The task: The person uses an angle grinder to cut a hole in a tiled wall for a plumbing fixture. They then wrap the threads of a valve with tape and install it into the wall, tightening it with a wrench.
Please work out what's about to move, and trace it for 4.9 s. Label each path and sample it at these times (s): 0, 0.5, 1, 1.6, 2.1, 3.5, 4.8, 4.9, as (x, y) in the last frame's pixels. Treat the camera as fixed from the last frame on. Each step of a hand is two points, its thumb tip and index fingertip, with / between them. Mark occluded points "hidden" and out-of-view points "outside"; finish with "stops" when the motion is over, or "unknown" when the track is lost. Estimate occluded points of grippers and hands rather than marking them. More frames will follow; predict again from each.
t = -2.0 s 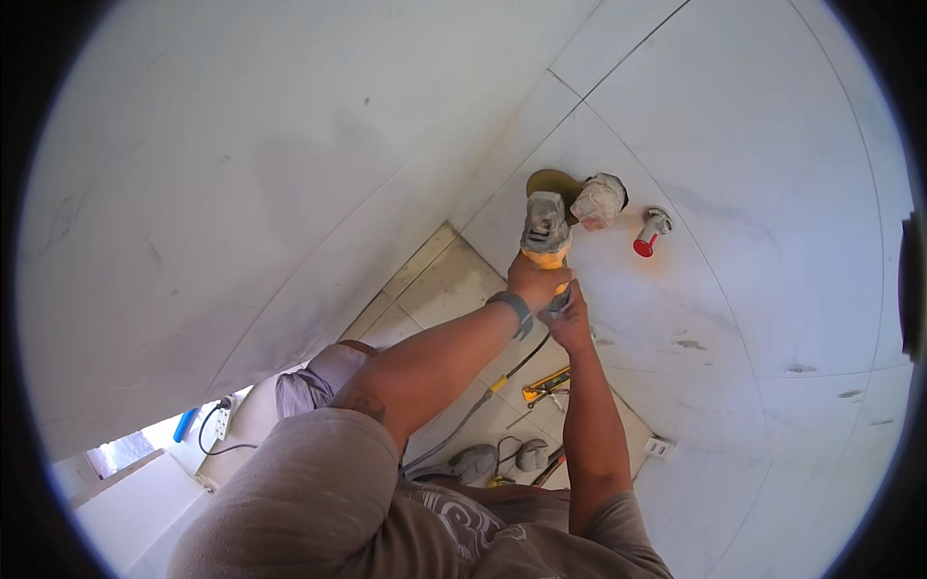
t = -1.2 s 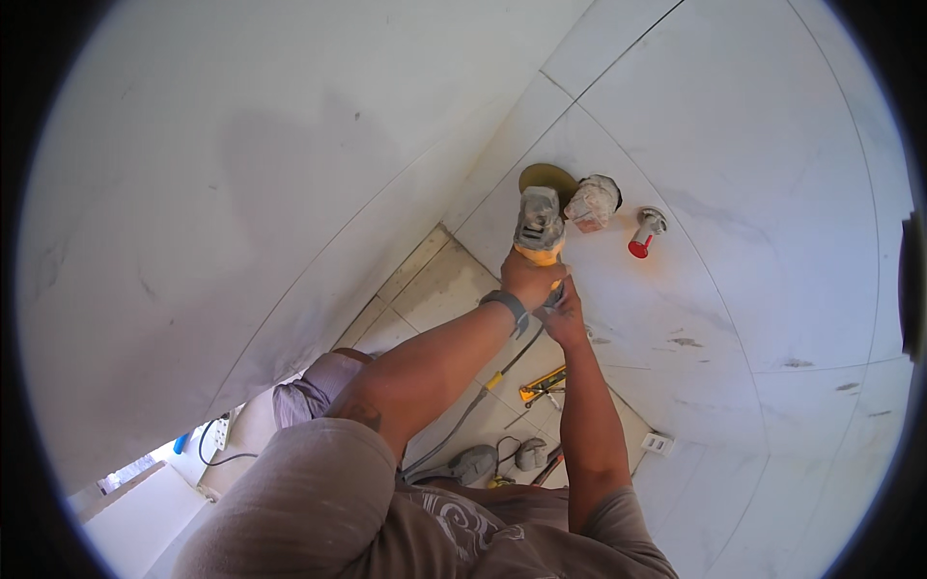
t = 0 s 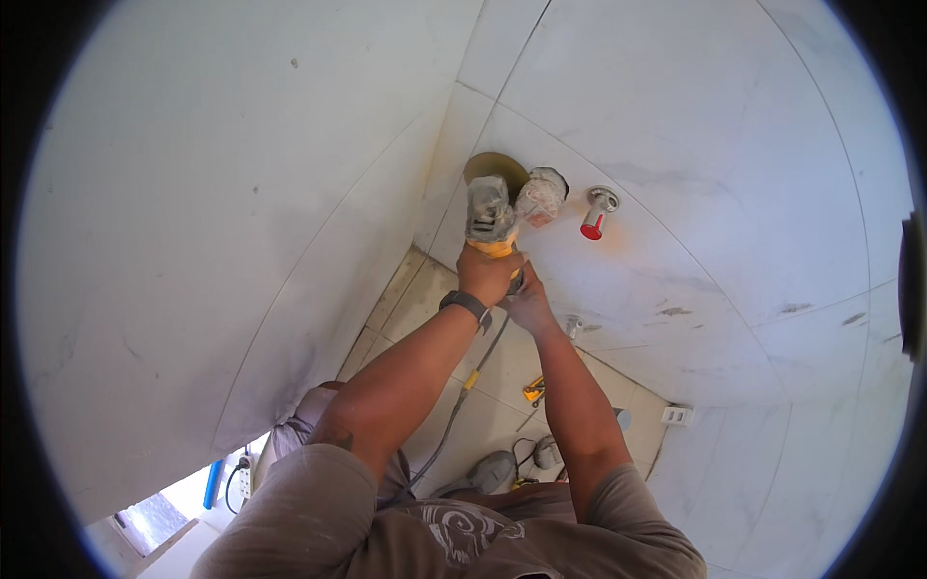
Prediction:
yellow corded angle grinder: (492, 237) (488, 238) (483, 237) (483, 236) (482, 234) (618, 212) (513, 293) (511, 297)
left hand: (520, 256)/(501, 236) (517, 256)/(494, 235) (511, 255)/(493, 235) (508, 255)/(488, 231) (504, 255)/(485, 232) (640, 213)/(624, 202) (541, 307)/(531, 283) (530, 303)/(526, 286)
right hand: (486, 295)/(504, 256) (478, 296)/(496, 254) (471, 293)/(492, 252) (462, 289)/(486, 248) (459, 289)/(482, 248) (653, 319)/(667, 259) (555, 399)/(546, 353) (539, 415)/(529, 361)

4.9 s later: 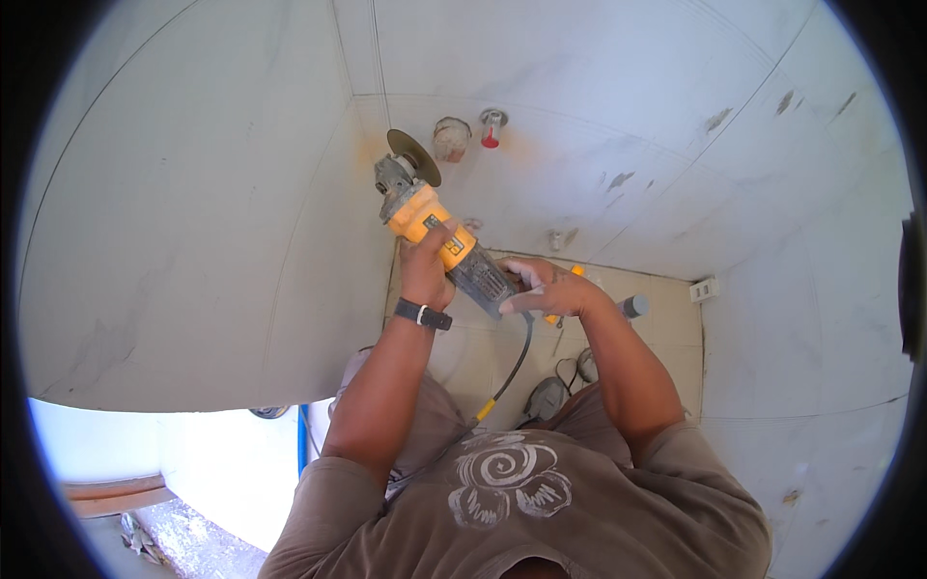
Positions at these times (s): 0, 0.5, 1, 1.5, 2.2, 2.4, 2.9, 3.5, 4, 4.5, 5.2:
yellow corded angle grinder: (435, 229) (430, 238) (421, 240) (425, 239) (427, 249) (437, 261) (482, 307) (476, 313) (473, 315) (483, 305) (483, 305)
chrome angle valve with red cap: (491, 129) (491, 129) (491, 129) (491, 129) (491, 129) (491, 129) (491, 129) (491, 129) (491, 129) (491, 129) (442, 96)
left hand: (447, 225)/(445, 216) (440, 234)/(445, 230) (441, 235)/(425, 222) (446, 239)/(426, 225) (442, 245)/(434, 232) (447, 255)/(454, 247) (458, 287)/(444, 269) (462, 308)/(451, 288) (463, 307)/(452, 286) (460, 155)/(438, 145) (433, 103)/(442, 96)
right hand: (503, 311)/(486, 274) (489, 333)/(480, 286) (509, 148)/(506, 164) (509, 113)/(487, 123) (482, 213)/(476, 219) (460, 307)/(442, 295) (470, 340)/(491, 336) (467, 340)/(488, 326) (463, 348)/(489, 332) (497, 181)/(483, 188) (448, 87)/(430, 89)

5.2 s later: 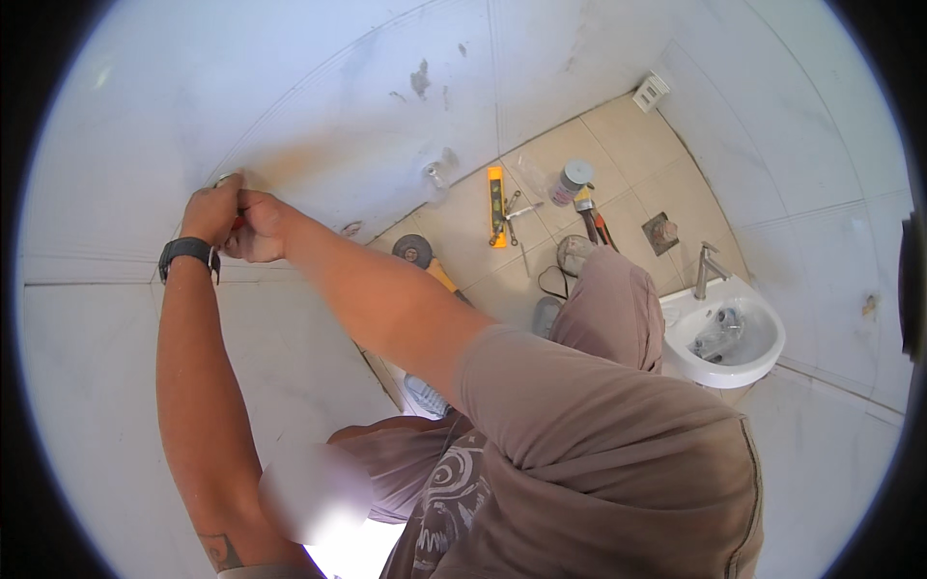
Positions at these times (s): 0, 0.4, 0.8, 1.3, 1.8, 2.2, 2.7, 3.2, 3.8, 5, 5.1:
chrome angle valve with red cap: (229, 188) (233, 188) (232, 196) (239, 197) (244, 199) (247, 199) (237, 211) (236, 203) (250, 197) (233, 214) (233, 216)
left hand: (232, 196)/(234, 176) (227, 191)/(229, 185) (219, 193)/(235, 195) (315, 301)/(308, 294) (356, 302)/(341, 287) (358, 298)/(345, 285) unknown
right hand: (219, 187)/(210, 209) (214, 195)/(212, 210) (224, 208)/(220, 216) (228, 195)/(255, 197) (267, 153)/(244, 186) (254, 159)/(256, 185) (243, 176)/(263, 198) (235, 199)/(259, 182) (256, 166)/(261, 181) (249, 214)/(251, 182) (244, 213)/(251, 182)

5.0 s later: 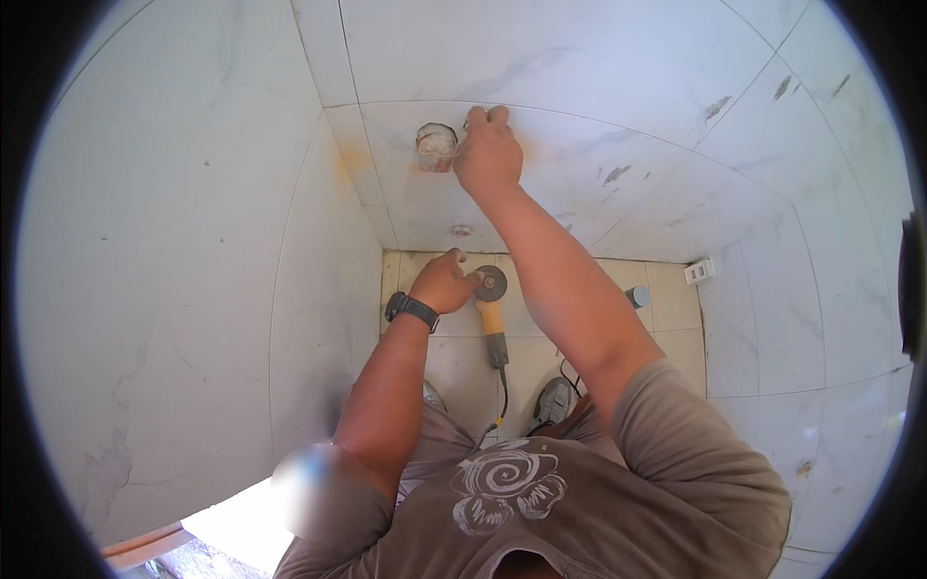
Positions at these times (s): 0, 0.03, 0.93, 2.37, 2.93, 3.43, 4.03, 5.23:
yellow corded angle grinder: (492, 317) (492, 317) (492, 317) (492, 317) (492, 317) (492, 317) (492, 317) (506, 293)
chrome angle valve with red cap: (481, 129) (481, 130) (480, 132) (479, 131) (478, 128) (527, 200) (565, 335) (563, 332)
left hand: (479, 277)/(460, 260) (479, 277)/(461, 260) (476, 273)/(458, 257) (476, 275)/(457, 258) (477, 274)/(456, 257) (471, 279)/(451, 264) (458, 287)/(443, 273) (479, 304)/(456, 290)
right hand: (460, 142)/(482, 124) (460, 137)/(482, 124) (491, 117)/(471, 123) (470, 120)/(478, 123) (459, 131)/(462, 137) (505, 204)/(515, 201) (549, 344)/(550, 344) (490, 330)/(494, 327)

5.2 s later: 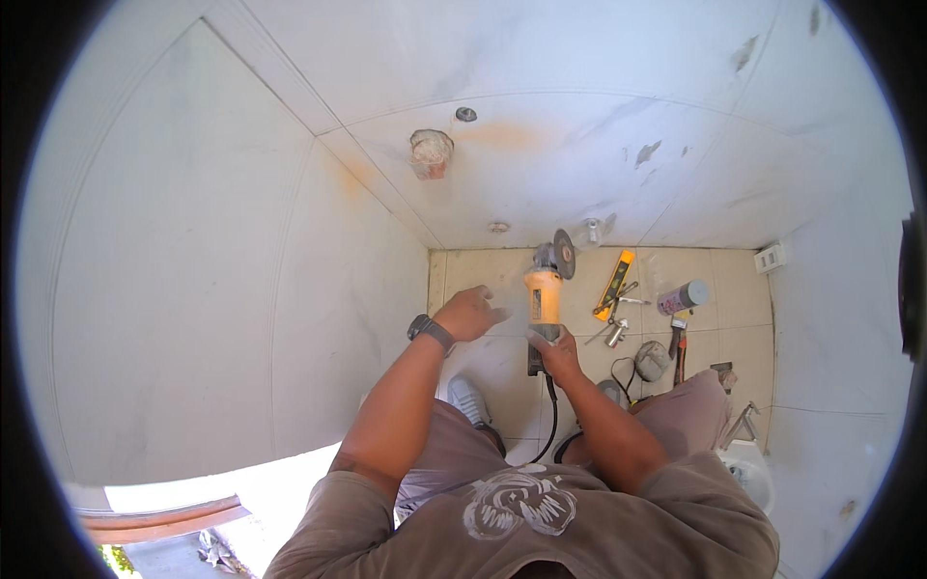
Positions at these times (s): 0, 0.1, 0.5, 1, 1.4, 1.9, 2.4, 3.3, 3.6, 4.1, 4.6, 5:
yellow corded angle grinder: (545, 297) (539, 287) (417, 274) (293, 43) (412, 20) (514, 190) (460, 186) (508, 180) (508, 193) (495, 201) stops
left hand: (507, 312)/(489, 296) (522, 312)/(512, 300) (442, 292)/(451, 269) (336, 88)/(324, 53) (467, 78)/(430, 16) (560, 205)/(525, 183) (437, 177)/(448, 171) (510, 175)/(486, 181) (513, 185)/(491, 189) (504, 193)/(481, 194) (500, 198)/(474, 195) (499, 198)/(473, 196)
right hand: (527, 336)/(536, 331) (525, 333)/(531, 319) (475, 376)/(473, 353) (335, 251)/(323, 220) (418, 191)/(397, 158) (547, 285)/(570, 219) (544, 221)/(532, 172) (547, 239)/(542, 191) (541, 252)/(540, 206) (526, 258)/(530, 214) (518, 259)/(522, 217) (517, 260)/(521, 218)

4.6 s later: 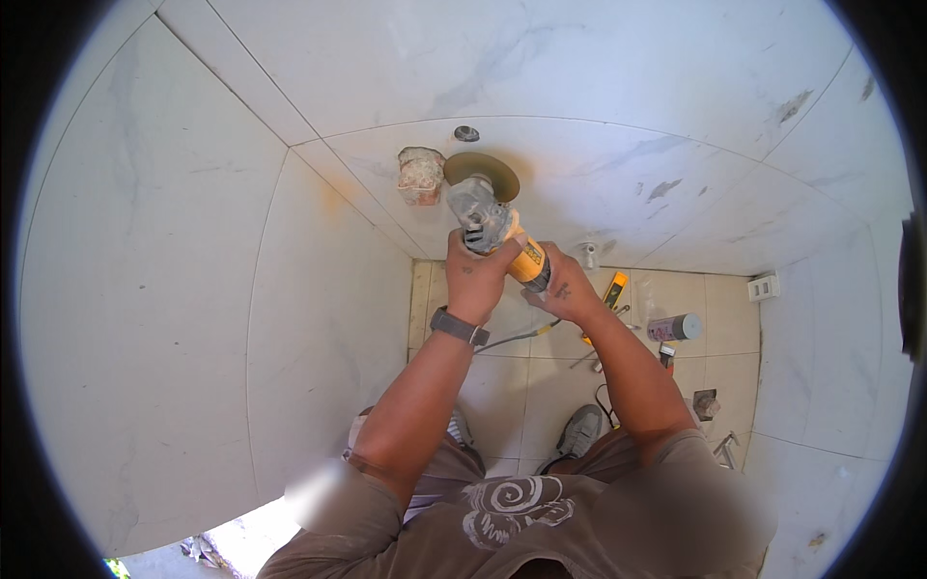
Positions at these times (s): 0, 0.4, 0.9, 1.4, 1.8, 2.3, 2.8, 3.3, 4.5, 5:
yellow corded angle grinder: (505, 239) (505, 239) (506, 239) (509, 237) (512, 235) (513, 232) (516, 229) (519, 226) (524, 220) (528, 217)
left hand: (518, 239)/(488, 227) (517, 238)/(487, 227) (519, 237)/(491, 228) (521, 237)/(493, 225) (522, 235)/(496, 222) (526, 232)/(498, 219) (529, 230)/(500, 219) (528, 228)/(501, 216) (531, 223)/(503, 211) (534, 220)/(508, 209)
right hand: (525, 294)/(534, 251) (524, 295)/(532, 251) (525, 295)/(533, 252) (530, 293)/(535, 248) (534, 290)/(539, 245) (539, 283)/(542, 240) (543, 280)/(546, 238) (547, 279)/(548, 235) (560, 278)/(562, 226) (568, 275)/(568, 225)

